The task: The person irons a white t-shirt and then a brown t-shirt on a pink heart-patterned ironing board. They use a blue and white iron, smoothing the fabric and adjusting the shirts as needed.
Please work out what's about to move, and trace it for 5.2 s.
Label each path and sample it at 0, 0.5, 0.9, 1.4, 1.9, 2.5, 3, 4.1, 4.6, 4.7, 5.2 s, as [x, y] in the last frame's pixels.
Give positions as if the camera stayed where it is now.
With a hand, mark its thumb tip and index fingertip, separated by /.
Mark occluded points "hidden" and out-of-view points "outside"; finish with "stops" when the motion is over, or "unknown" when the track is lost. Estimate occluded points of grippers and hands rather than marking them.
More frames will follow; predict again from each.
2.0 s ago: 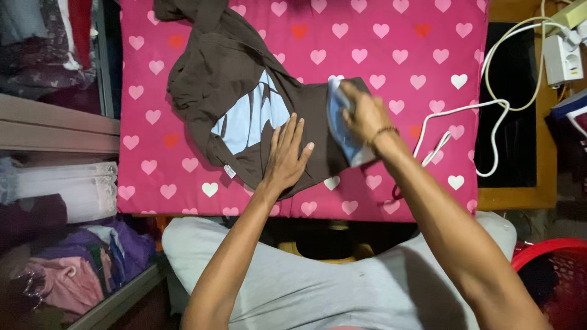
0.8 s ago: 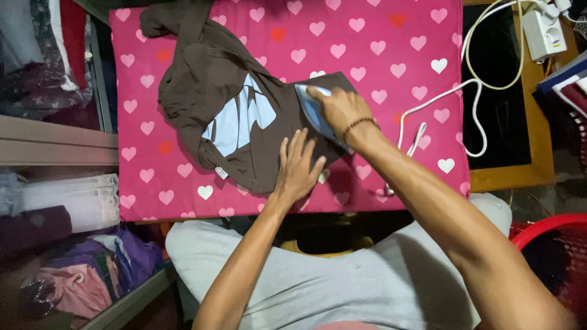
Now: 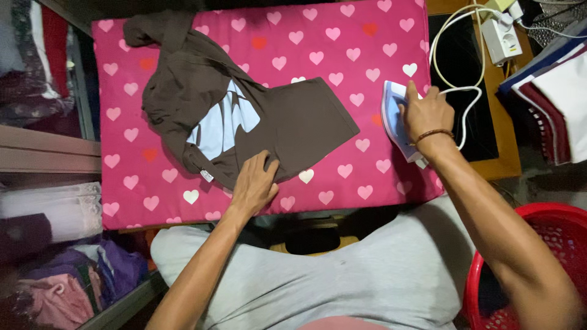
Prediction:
brown t-shirt: [234, 110] [231, 108] [230, 166] [263, 140] [274, 128] [250, 127] stops
blue and white iron: [405, 121] [415, 119] [415, 119] [415, 119] [415, 119] [405, 124] [314, 156] [354, 132] [321, 135] [316, 128] [310, 137]
left hand: [274, 184]/[275, 160] [260, 169]/[259, 156] [249, 204]/[247, 201] [265, 93]/[257, 85] [276, 84]/[269, 67] [345, 202]/[344, 174] [302, 171]/[274, 134] [301, 177]/[291, 133] [301, 179]/[293, 135] [301, 179]/[293, 135] [302, 181]/[284, 138]
right hand: [399, 106]/[406, 79] [342, 130]/[338, 119] [352, 171]/[354, 176] [352, 136]/[351, 139] [361, 122]/[371, 120] [404, 115]/[414, 97] [311, 150]/[304, 134] [352, 118]/[347, 100] [316, 123]/[312, 108] [311, 116]/[307, 101] [314, 125]/[301, 109]

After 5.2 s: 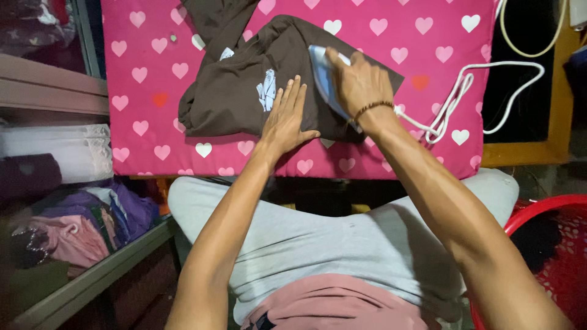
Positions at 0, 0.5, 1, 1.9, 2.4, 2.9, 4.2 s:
blue and white iron: [335, 85] [365, 99] [362, 90] [332, 98] [379, 100] [387, 95] [357, 112]
right hand: [341, 71]/[329, 50] [365, 83]/[361, 64] [361, 75]/[358, 57] [342, 95]/[325, 69] [389, 91]/[376, 67] [389, 86]/[386, 65] [366, 100]/[350, 78]

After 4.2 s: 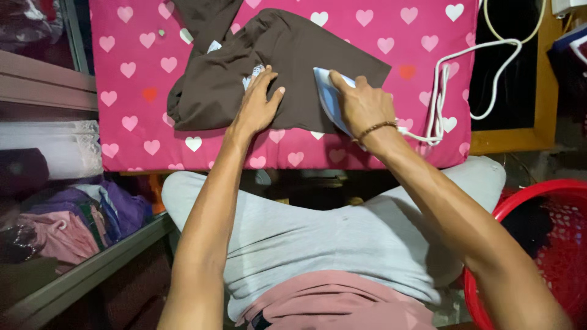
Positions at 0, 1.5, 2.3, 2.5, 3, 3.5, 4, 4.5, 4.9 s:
brown t-shirt: [255, 62] [224, 75] [228, 15] [238, 26] stops
blue and white iron: [339, 104] [461, 59] [461, 59] [463, 68] outside [572, 26] [574, 24] [533, 25] [511, 19]
left hand: [281, 91]/[274, 74] [280, 107]/[271, 90] [277, 46]/[257, 16] [384, 81]/[382, 52] [487, 104]/[494, 78] [483, 101]/[491, 72] [466, 94]/[471, 61] [433, 87]/[436, 63] [355, 63]/[353, 38]
right hand: [351, 94]/[334, 73] [353, 104]/[361, 100] [402, 42]/[431, 6] [458, 65]/[482, 59] [532, 73]/[556, 66] [497, 63]/[519, 52] [482, 64]/[500, 63] [450, 63]/[467, 52] [396, 64]/[430, 34]

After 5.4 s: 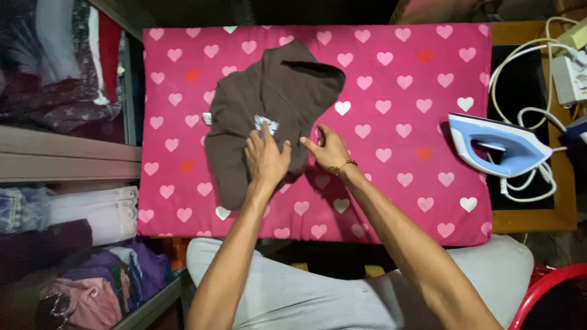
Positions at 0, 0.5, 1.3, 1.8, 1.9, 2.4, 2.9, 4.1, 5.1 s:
brown t-shirt: [266, 115] [308, 151] [309, 161] [349, 131] [350, 131] [359, 134] [324, 143] [336, 78] [332, 82]
left hand: [288, 143]/[263, 122] [309, 144]/[314, 115] [232, 120]/[225, 115] [257, 133]/[251, 130] [251, 128]/[246, 124] [293, 160]/[293, 149] [224, 103]/[235, 106] [272, 84]/[253, 63] [237, 120]/[241, 116]
right hand: [303, 141]/[318, 138] [339, 150]/[344, 148] [393, 119]/[396, 114] [424, 147]/[422, 125] [443, 137]/[437, 120] [424, 147]/[422, 150] [467, 125]/[462, 114] [410, 98]/[445, 69] [410, 131]/[417, 140]

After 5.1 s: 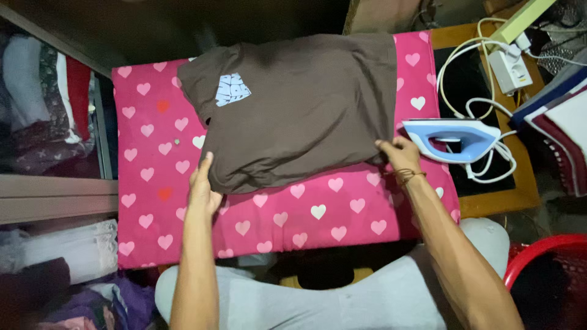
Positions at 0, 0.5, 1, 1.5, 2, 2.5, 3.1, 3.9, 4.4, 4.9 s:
brown t-shirt: [298, 110] [303, 123] [302, 129] [303, 133] [304, 144] [311, 144] [308, 140] [306, 148] [297, 135] [283, 122]
left hand: [212, 156]/[217, 151] [209, 175]/[205, 171] [210, 185]/[198, 181] [223, 209]/[211, 196] [217, 207]/[222, 205] [226, 230]/[203, 213] [326, 226]/[326, 214] [248, 167]/[246, 168] [218, 161]/[217, 181] [225, 150]/[208, 145]
right hand: [381, 145]/[389, 153] [399, 163]/[413, 159] [404, 176]/[417, 170] [412, 177]/[433, 163] [337, 216]/[345, 201] [280, 239]/[274, 229] [382, 218]/[388, 198] [357, 201]/[371, 185] [220, 152]/[226, 145] [209, 90]/[182, 73]

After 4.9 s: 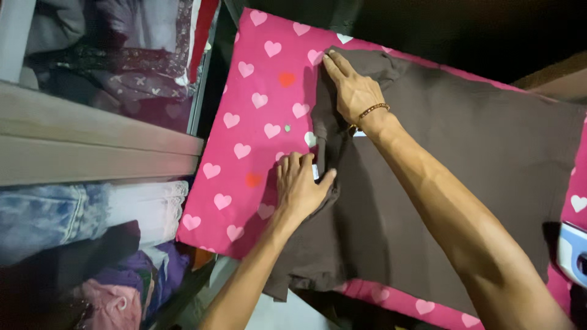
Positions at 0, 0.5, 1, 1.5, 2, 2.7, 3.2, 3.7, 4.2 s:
brown t-shirt: [431, 183] [422, 178] [419, 175] [409, 180] [418, 182] [410, 184] [419, 190] [415, 198] [423, 209]
left hand: [332, 173]/[309, 155] [291, 117]/[282, 117] [284, 96]/[276, 95] [279, 160]/[267, 154] [277, 180]/[255, 150] [260, 176]/[243, 165] [358, 286]/[354, 277] [418, 309]/[425, 302] outside/[475, 326]
right hand: [346, 92]/[325, 56] [337, 55]/[345, 34] [339, 104]/[341, 91] [300, 182]/[308, 169] [265, 240]/[281, 224] [271, 276]/[269, 263] [389, 293]/[386, 281] [473, 324]/[487, 311] outside

